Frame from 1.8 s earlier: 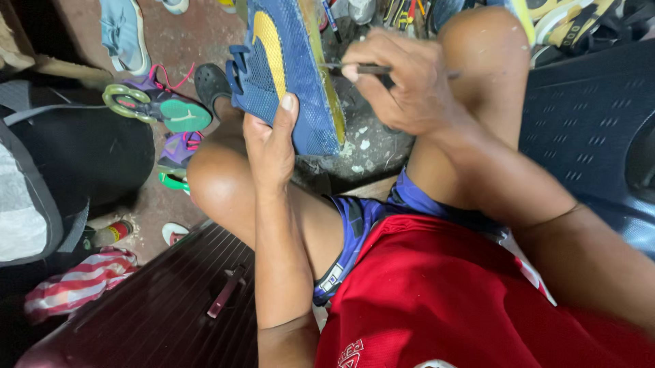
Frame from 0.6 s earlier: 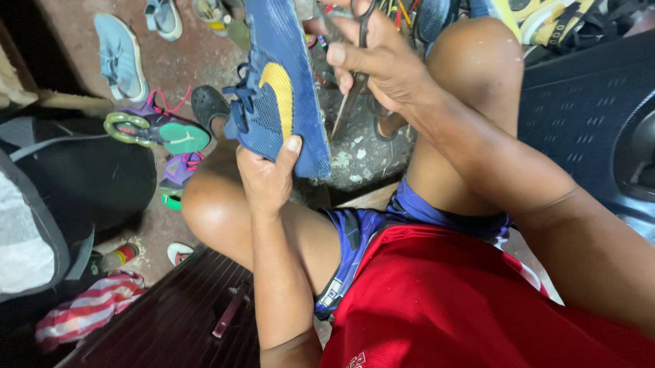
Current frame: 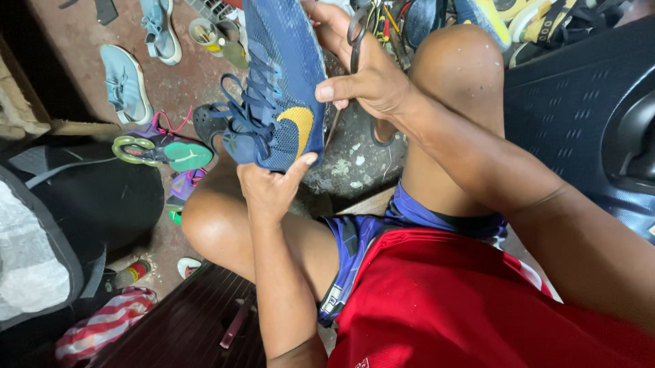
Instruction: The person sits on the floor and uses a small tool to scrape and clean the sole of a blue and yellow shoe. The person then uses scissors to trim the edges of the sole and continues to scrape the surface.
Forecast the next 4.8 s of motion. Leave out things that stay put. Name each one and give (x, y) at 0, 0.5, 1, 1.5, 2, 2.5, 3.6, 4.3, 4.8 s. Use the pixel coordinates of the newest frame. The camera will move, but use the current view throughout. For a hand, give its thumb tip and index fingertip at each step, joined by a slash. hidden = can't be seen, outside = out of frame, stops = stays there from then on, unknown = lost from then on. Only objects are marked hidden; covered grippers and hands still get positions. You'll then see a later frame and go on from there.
blue and yellow sneaker: (281, 87) (285, 113) (258, 126) (224, 158) (212, 194) (222, 221) (217, 249) (200, 250) (209, 239)
dark metal scissors: (348, 72) (348, 93) (353, 98) (358, 99) (331, 122) (322, 171) (337, 183) (289, 200) (292, 200)
left hand: (312, 154)/(293, 140) (282, 156)/(207, 107) (310, 135)/(210, 99) (281, 148)/(183, 128) (282, 177)/(195, 158) (288, 224)/(208, 226) (273, 231)/(222, 209) (291, 243)/(248, 206) (296, 247)/(261, 204)
right hand: (326, 96)/(303, 7) (322, 141)/(301, 57) (329, 125)/(305, 86) (328, 113)/(310, 90) (300, 151)/(310, 136) (296, 199)/(271, 172) (321, 198)/(295, 186) (293, 207)/(283, 190) (301, 210)/(281, 196)

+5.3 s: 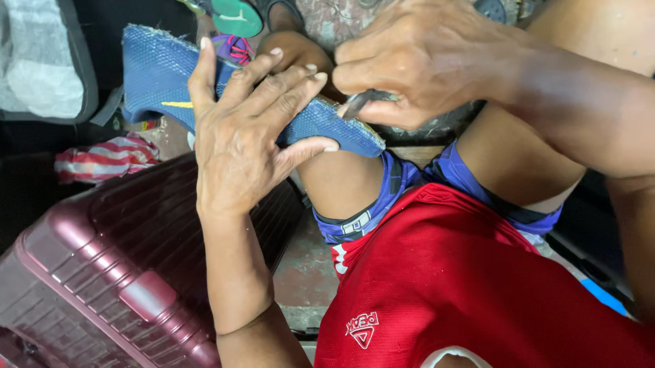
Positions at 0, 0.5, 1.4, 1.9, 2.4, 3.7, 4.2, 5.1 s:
blue and yellow sneaker: (244, 98) (243, 99) (245, 93) (238, 93) (238, 87) (229, 142) (258, 143) (285, 165)
dark metal scissors: (363, 100) (361, 102) (359, 103) (348, 104) (360, 100) (352, 113) (359, 114) (297, 137)
left hand: (335, 151)/(315, 77) (327, 151)/(309, 75) (332, 144)/(314, 70) (327, 144)/(309, 74) (328, 144)/(310, 75) (202, 213)/(209, 209) (193, 174)/(199, 140) (226, 143)/(259, 139)
right hand: (362, 114)/(350, 85) (363, 115)/(352, 87) (361, 116)/(358, 87) (355, 115)/(349, 91) (358, 118)/(348, 99) (338, 151)/(337, 106) (349, 138)/(347, 114) (295, 134)/(306, 120)

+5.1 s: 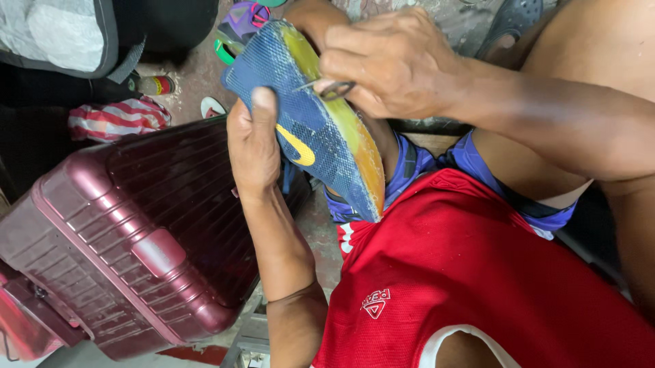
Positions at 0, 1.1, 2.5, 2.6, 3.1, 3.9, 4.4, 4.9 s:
blue and yellow sneaker: (309, 123) (312, 120) (317, 117) (317, 115) (315, 116) (318, 121) (319, 119) (321, 117)
dark metal scissors: (334, 89) (346, 87) (369, 57) (365, 74) (366, 38) (353, 96) (352, 77) (354, 74)
left hand: (257, 88)/(287, 92) (281, 84)/(295, 82) (286, 90)/(297, 87) (287, 90)/(298, 87) (289, 95)/(300, 88) (285, 91)/(303, 89) (292, 90)/(306, 88) (297, 86)/(304, 85)
right hand: (331, 86)/(348, 71) (324, 84)/(360, 68) (340, 86)/(344, 61) (334, 93)/(333, 74) (348, 59)/(344, 49) (354, 96)/(365, 83) (350, 84)/(360, 69) (353, 83)/(360, 67)

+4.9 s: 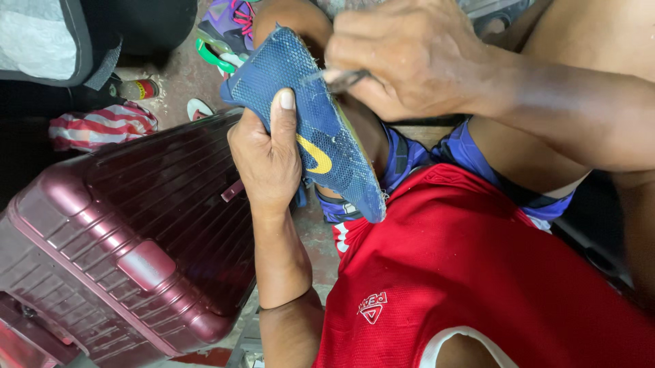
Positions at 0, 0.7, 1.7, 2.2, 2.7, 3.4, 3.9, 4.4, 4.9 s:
blue and yellow sneaker: (312, 123) (308, 121) (297, 121) (285, 124) (329, 58) (301, 61) outside (419, 17) outside
dark metal scissors: (343, 79) (341, 104) (359, 102) (377, 37) outside outside (488, 10) outside outside
left hand: (285, 93)/(293, 91) (271, 87)/(284, 82) (229, 105)/(255, 84) (187, 130)/(218, 75) (291, 94)/(289, 52) (161, 77)/outside (179, 53)/outside (313, 48)/(355, 27) (299, 27)/(335, 8)
right hand: (342, 88)/(349, 72) (345, 107)/(342, 94) (362, 119)/(349, 109) (355, 70)/(364, 52) (385, 12)/(399, 2) unknown

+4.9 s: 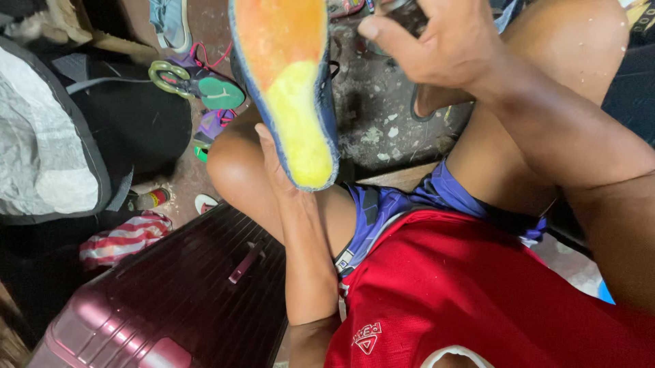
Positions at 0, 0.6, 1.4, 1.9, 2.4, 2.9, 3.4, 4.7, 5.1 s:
blue and yellow sneaker: (287, 77) (310, 72) (308, 71) (300, 74) (297, 83) (301, 86) (289, 84) (298, 84) (285, 84)
dark metal scissors: (394, 12) (340, 33) (341, 41) (326, 83) (319, 76) (329, 102) (328, 69) (323, 79) (328, 85)
left hand: (260, 130)/(287, 104) (278, 123)/(299, 95) (274, 118)/(295, 93) (267, 118)/(291, 94) (268, 121)/(293, 98) (267, 120)/(289, 96) (258, 122)/(281, 95) (264, 111)/(295, 91) (258, 119)/(284, 92)
right hand: (385, 34)/(394, 18) (327, 52)/(340, 34) (328, 66)/(343, 42) (320, 92)/(321, 68) (314, 92)/(325, 72) (322, 112)/(332, 91) (325, 98)/(332, 74) (323, 117)/(327, 99) (328, 104)/(331, 78)

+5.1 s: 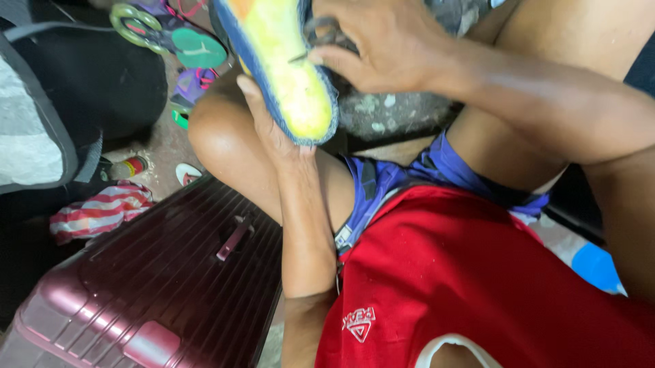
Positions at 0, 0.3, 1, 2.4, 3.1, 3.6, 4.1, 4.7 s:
blue and yellow sneaker: (271, 41) (263, 39) (142, 75) (175, 84) (187, 78) (198, 76) stops
dark metal scissors: (322, 41) (326, 73) (293, 65) (279, 113) (247, 86) (283, 128) (266, 125) (272, 142)
left hand: (241, 83)/(270, 52) (234, 83)/(254, 53) (192, 154)/(190, 105) (191, 145)/(193, 108) (191, 132)/(192, 97) (191, 122)/(195, 87) (186, 120)/(199, 80) (186, 119)/(196, 81)
right hand: (322, 64)/(327, 33) (321, 93)/(326, 68) (286, 93)/(301, 70) (270, 129)/(277, 110) (264, 112)/(271, 90) (284, 130)/(281, 111) (276, 136)/(275, 115) (280, 133)/(274, 119)

